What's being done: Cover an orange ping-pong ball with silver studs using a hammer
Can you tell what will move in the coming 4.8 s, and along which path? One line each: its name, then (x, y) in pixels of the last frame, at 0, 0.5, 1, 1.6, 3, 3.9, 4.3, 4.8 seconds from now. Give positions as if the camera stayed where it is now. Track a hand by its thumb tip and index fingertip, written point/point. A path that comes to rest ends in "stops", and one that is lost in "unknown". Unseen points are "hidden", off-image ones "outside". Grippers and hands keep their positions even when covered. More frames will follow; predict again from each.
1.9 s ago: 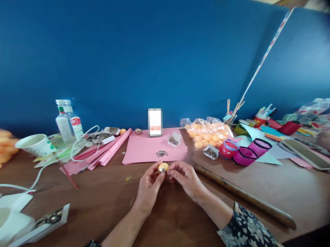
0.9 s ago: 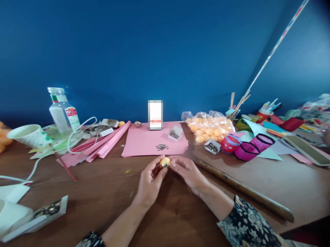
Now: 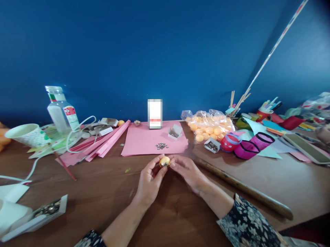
orange ping-pong ball with silver studs: (164, 162) (165, 162) (165, 163) (166, 162) (167, 163) (167, 164) (170, 172) (167, 169)
left hand: (167, 167)/(163, 155) (167, 167)/(163, 155) (167, 168)/(164, 156) (166, 167)/(163, 154) (162, 163)/(165, 156) (164, 165)/(165, 161) (170, 172)/(171, 163) (166, 169)/(166, 160)
right hand: (172, 163)/(170, 166) (172, 164)/(171, 167) (173, 165)/(172, 169) (173, 162)/(173, 162) (175, 159)/(169, 158) (171, 165)/(167, 157) (172, 145)/(171, 145) (169, 146)/(168, 147)

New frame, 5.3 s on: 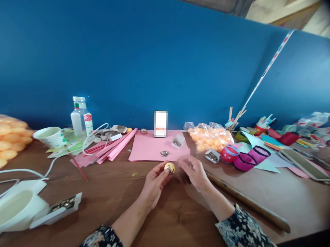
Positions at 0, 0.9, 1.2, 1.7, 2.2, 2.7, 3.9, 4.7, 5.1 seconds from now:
right hand: (180, 162)/(180, 164) (178, 168)/(177, 168) (177, 168)/(176, 171) (177, 168)/(176, 173) (176, 169)/(176, 174) (176, 169)/(176, 174) (177, 171)/(177, 172) (176, 168)/(176, 169) (174, 171)/(174, 168)

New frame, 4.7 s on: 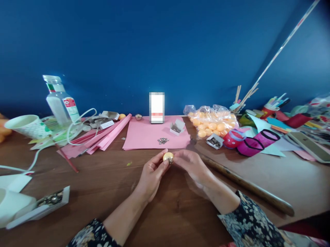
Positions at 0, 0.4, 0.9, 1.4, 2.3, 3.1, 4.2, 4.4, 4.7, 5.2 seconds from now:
left hand: (168, 161)/(167, 149) (166, 159)/(166, 151) (165, 157)/(167, 152) (166, 159)/(167, 156) (167, 160)/(165, 156) (165, 160)/(164, 156) (169, 161)/(166, 153) stops
right hand: (175, 157)/(174, 158) (172, 161)/(172, 157) (173, 160)/(170, 152) (172, 162)/(170, 154) (170, 139)/(168, 139) (170, 139)/(170, 141) (175, 160)/(175, 164) stops

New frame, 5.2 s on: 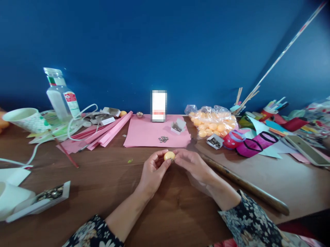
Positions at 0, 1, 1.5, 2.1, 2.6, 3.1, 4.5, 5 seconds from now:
wooden-handled claw hammer: (236, 180) (236, 180) (236, 180) (236, 180) (236, 180) (236, 180) (220, 194) (214, 193)
left hand: (171, 160)/(168, 152) (172, 161)/(170, 151) (169, 157)/(169, 150) (167, 156)/(168, 153) (164, 155)/(167, 154) (165, 155)/(166, 151) (173, 163)/(168, 147) unknown
right hand: (177, 159)/(177, 164) (177, 160)/(178, 161) (176, 157)/(175, 158) (172, 163)/(171, 155) (173, 160)/(171, 151) (180, 159)/(178, 149) (208, 179)/(205, 190) (205, 180)/(201, 190)

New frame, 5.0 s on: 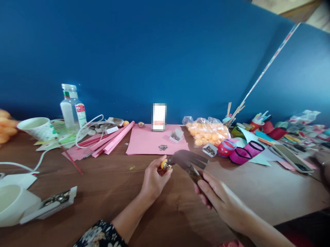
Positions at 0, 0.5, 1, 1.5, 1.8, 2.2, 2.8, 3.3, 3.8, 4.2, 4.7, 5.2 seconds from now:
wooden-handled claw hammer: (208, 192) (205, 195) (209, 193) (210, 193) (209, 194) (205, 197) (234, 188) (228, 188) (228, 184) stops
right hand: (200, 181)/(198, 191) (199, 184)/(196, 190) (201, 181)/(198, 191) (203, 182)/(199, 191) (202, 185)/(199, 193) (200, 186)/(197, 194) (206, 167)/(205, 160) (201, 164)/(200, 158) (173, 147)/(170, 146) (169, 147)/(168, 147) stops

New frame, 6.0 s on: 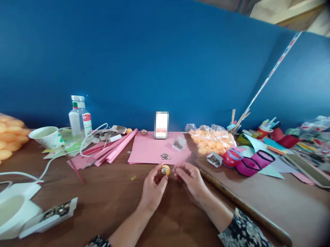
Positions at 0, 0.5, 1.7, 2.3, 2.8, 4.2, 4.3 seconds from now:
right hand: (177, 169)/(175, 168) (175, 172)/(175, 175) (174, 173)/(173, 177) (175, 174)/(172, 177) (174, 174)/(172, 176) (175, 174)/(174, 178) (175, 174)/(174, 178)

